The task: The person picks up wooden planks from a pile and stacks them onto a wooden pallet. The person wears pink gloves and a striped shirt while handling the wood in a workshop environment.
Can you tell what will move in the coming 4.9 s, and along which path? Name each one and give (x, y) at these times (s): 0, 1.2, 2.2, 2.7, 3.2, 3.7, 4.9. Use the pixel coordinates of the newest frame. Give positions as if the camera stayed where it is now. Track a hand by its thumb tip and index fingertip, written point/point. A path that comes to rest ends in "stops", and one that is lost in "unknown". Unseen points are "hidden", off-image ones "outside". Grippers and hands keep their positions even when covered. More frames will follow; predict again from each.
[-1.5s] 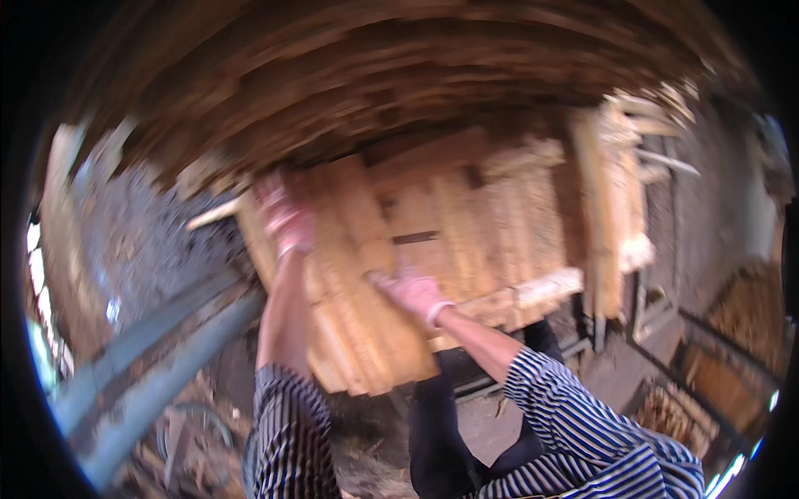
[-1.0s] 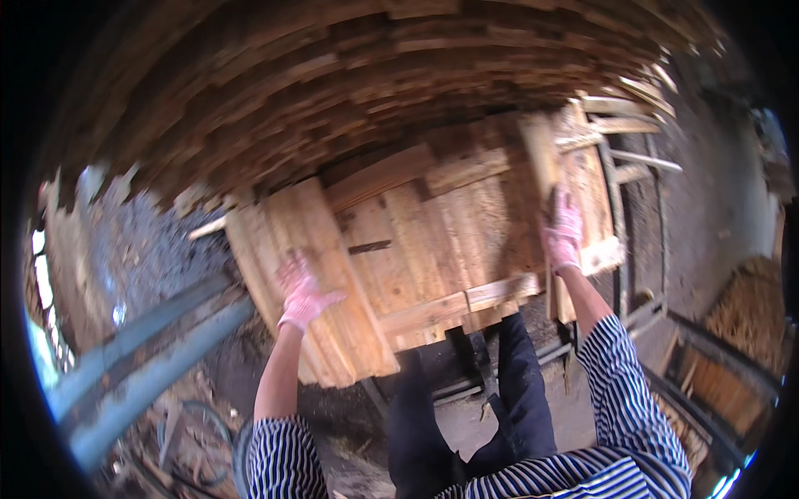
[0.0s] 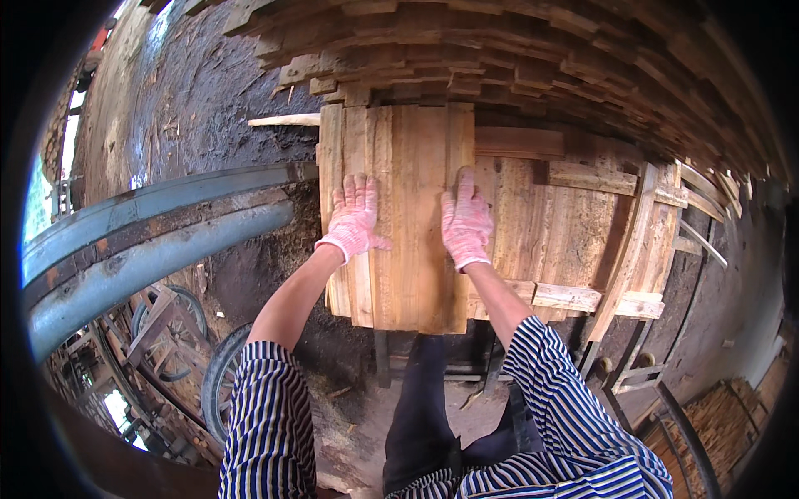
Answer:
narrow wooden plank: (628, 249) (628, 249) (486, 213) (493, 217) stops
rough wooden plank: hidden (374, 214) (382, 219) (303, 289) (326, 265) (392, 228) (388, 214)
left hand: (390, 245)/(370, 177) (359, 218)/(336, 176) (383, 201)/(361, 186) (278, 256)/(283, 251) (305, 246)/(304, 238) (380, 207)/(366, 174) (386, 186)/(360, 151)
right hand: (447, 195)/(474, 170) (563, 228)/(591, 208) (472, 225)/(486, 194) (413, 244)/(412, 214) (379, 209)/(384, 201) (440, 388)/(446, 357) (470, 344)/(460, 327)

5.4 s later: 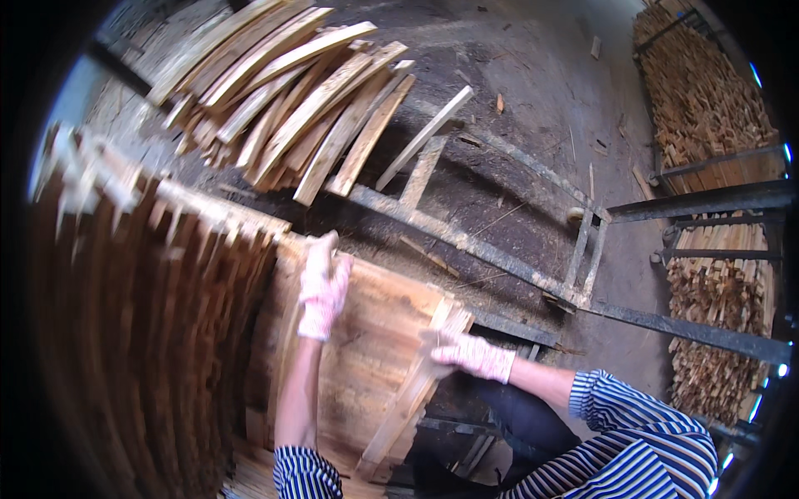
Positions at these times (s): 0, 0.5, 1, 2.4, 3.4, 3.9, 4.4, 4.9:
bunch of pale wooden planks: (424, 137) (435, 130) (453, 166) (415, 135) (476, 202) (488, 216) (518, 164) (348, 405)
bunch of wooden planks: (362, 131) (362, 131) (349, 135) (336, 125) (360, 148) (441, 247) (328, 197) (337, 407)
left hand: (347, 262)/(331, 240) (372, 190)/(332, 163) (324, 189)/(294, 175) (324, 154)/(301, 131) (371, 175)/(353, 169) (483, 318)/(435, 298) outside/(351, 447) (329, 446)/(287, 411)
right hand: (433, 355)/(421, 337) (441, 114)/(432, 100) (484, 195)/(488, 190) (421, 146)/(400, 157) (501, 229)/(478, 244) (490, 294)/(486, 267) (425, 433)/(418, 372) (332, 456)/(301, 419)

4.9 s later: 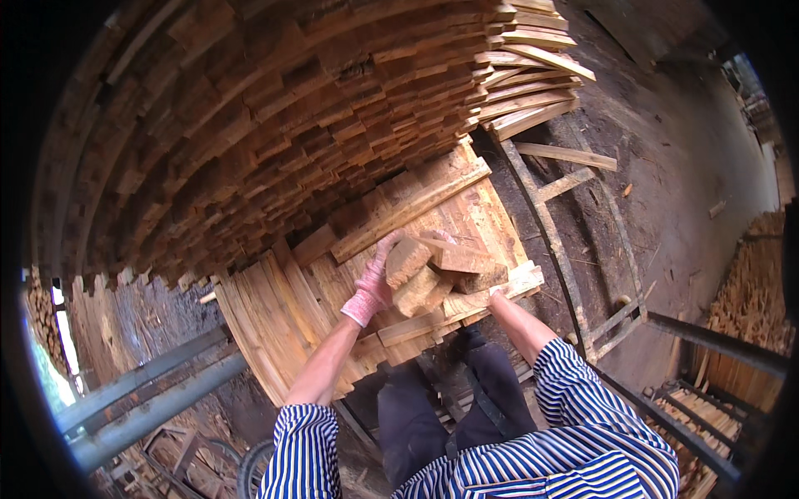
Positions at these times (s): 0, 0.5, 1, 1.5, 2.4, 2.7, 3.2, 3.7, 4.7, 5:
bunch of pale wooden planks: (462, 258) (424, 259) (433, 242) (440, 258) (440, 258) (440, 258) (407, 242) (319, 282) (370, 290) hidden
bunch of wooden planks: (415, 274) (359, 289) (271, 340) (249, 345) (261, 334) (281, 319) (280, 314) (281, 326) (398, 288) (398, 288)
left hand: (406, 283)/(394, 240) (377, 303)/(385, 289) (277, 331)/(288, 327) (282, 325)/(295, 321) (279, 318)/(286, 315) (296, 311)/(306, 306) (301, 315)/(302, 305) (304, 306)/(310, 302) (326, 321)/(300, 283) (416, 296)/(385, 271)
right hand: (416, 284)/(423, 241) (425, 294)/(437, 258) (436, 272)/(430, 245) (309, 312)/(315, 288) (321, 319)/(329, 290) (416, 275)/(425, 246) (414, 268)/(418, 240) (320, 313)/(327, 286) (397, 312)/(399, 282) (571, 315)/(579, 307)

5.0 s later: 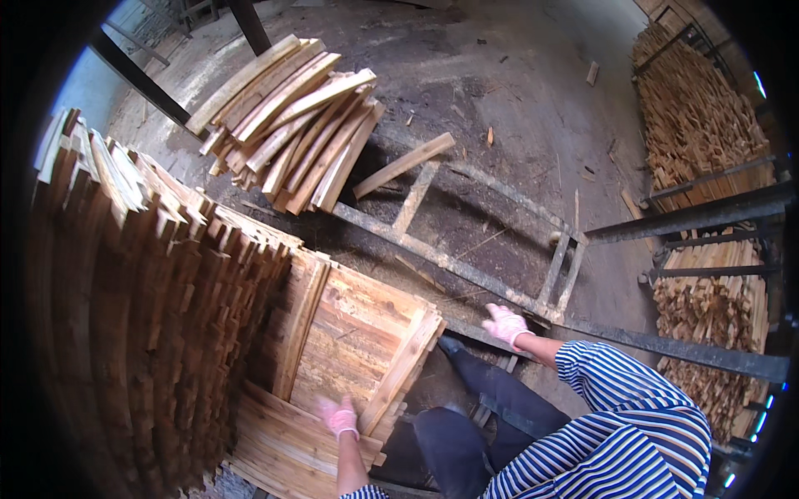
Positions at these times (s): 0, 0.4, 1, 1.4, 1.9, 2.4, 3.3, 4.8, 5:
slim wooden plank: (403, 165) (403, 165) (403, 165) (399, 169) (398, 184) (293, 96) (336, 122) (301, 328) (303, 373)
bunch of wide wooden planks: (243, 84) (243, 84) (243, 84) (243, 84) (254, 76) (247, 87) (311, 130) (291, 368) (325, 402)
left hand: (350, 396)/(314, 394) (368, 384)/(345, 382) (328, 220)/(310, 212) (276, 127)/(253, 124) (226, 109)/(208, 100) (226, 98)/(218, 115) (317, 136)/(323, 151) (353, 372)/(329, 356) (357, 402)/(354, 390)
right hand: (484, 325)/(492, 306) (517, 323)/(528, 308) (442, 230)/(450, 207) (412, 169)/(401, 155) (437, 196)/(437, 185) (280, 111)/(291, 118) (334, 135)/(336, 153) (348, 365)/(308, 329) (352, 402)/(319, 355)

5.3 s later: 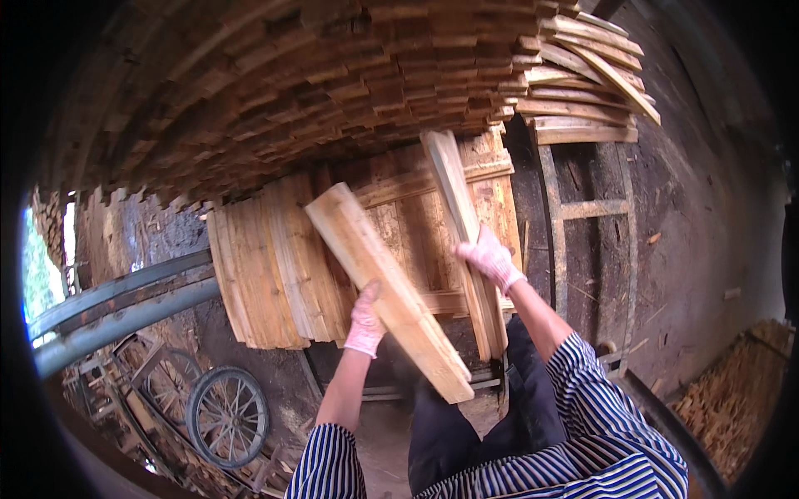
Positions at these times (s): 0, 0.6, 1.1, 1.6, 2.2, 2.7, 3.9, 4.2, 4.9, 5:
slim wooden plank: (464, 237) (449, 232) (444, 214) (390, 242) (323, 249) (323, 249) hidden hidden hidden hidden
bunch of wide wooden planks: (387, 287) (293, 297) (294, 298) (296, 298) (283, 310) (330, 308) (343, 257) (368, 251) (376, 238) (379, 231)
light wooden plank: hidden (313, 258) (275, 257) (275, 257) (275, 257) (275, 257) hidden hidden hidden hidden
orange-stained wooden plank: hidden hidden hidden hidden (313, 291) (470, 229) stops
left hand: (371, 282)/(380, 274) (287, 267)/(293, 268) (291, 267)/(290, 267) (291, 267)/(296, 264) (295, 288)/(308, 280) (330, 282)/(351, 278) (324, 287)/(353, 280) (354, 356)/(386, 346) (350, 344)/(372, 333) (367, 353)/(397, 343)
right hand: (445, 252)/(470, 226) (352, 264)/(373, 222) (430, 237)/(445, 201) (398, 253)/(418, 218) (311, 338)/(334, 286) (409, 278)/(427, 242) (351, 283)/(375, 249) (387, 239)/(396, 217) (381, 241)/(387, 215) (388, 240)/(395, 213)

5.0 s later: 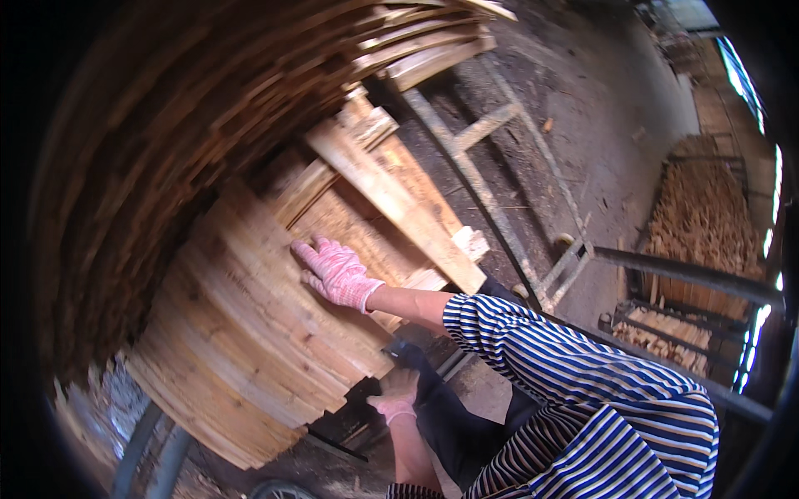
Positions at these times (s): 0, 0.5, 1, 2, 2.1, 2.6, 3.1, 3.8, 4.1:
bunch of wide wooden planks: (293, 274) (320, 276) hidden hidden hidden hidden hidden hidden hidden
orange-stained wooden plank: (393, 206) (389, 199) (567, 198) hidden hidden hidden hidden hidden hidden
left hand: (363, 397)/(382, 367) (350, 354)/(360, 340) (491, 218)/(487, 226) (532, 191)/(531, 216) (443, 265)/(454, 290) (479, 153)/(455, 145) outside (414, 0)/outside outside
right hand: (309, 277)/(297, 243) (393, 242)/(389, 191) (569, 201)/(531, 191) (737, 197)/(731, 202) (698, 199)/(690, 201) (552, 187)/(545, 187) (498, 96)/(493, 101) (457, 61)/(450, 66) (443, 25)/(437, 39)

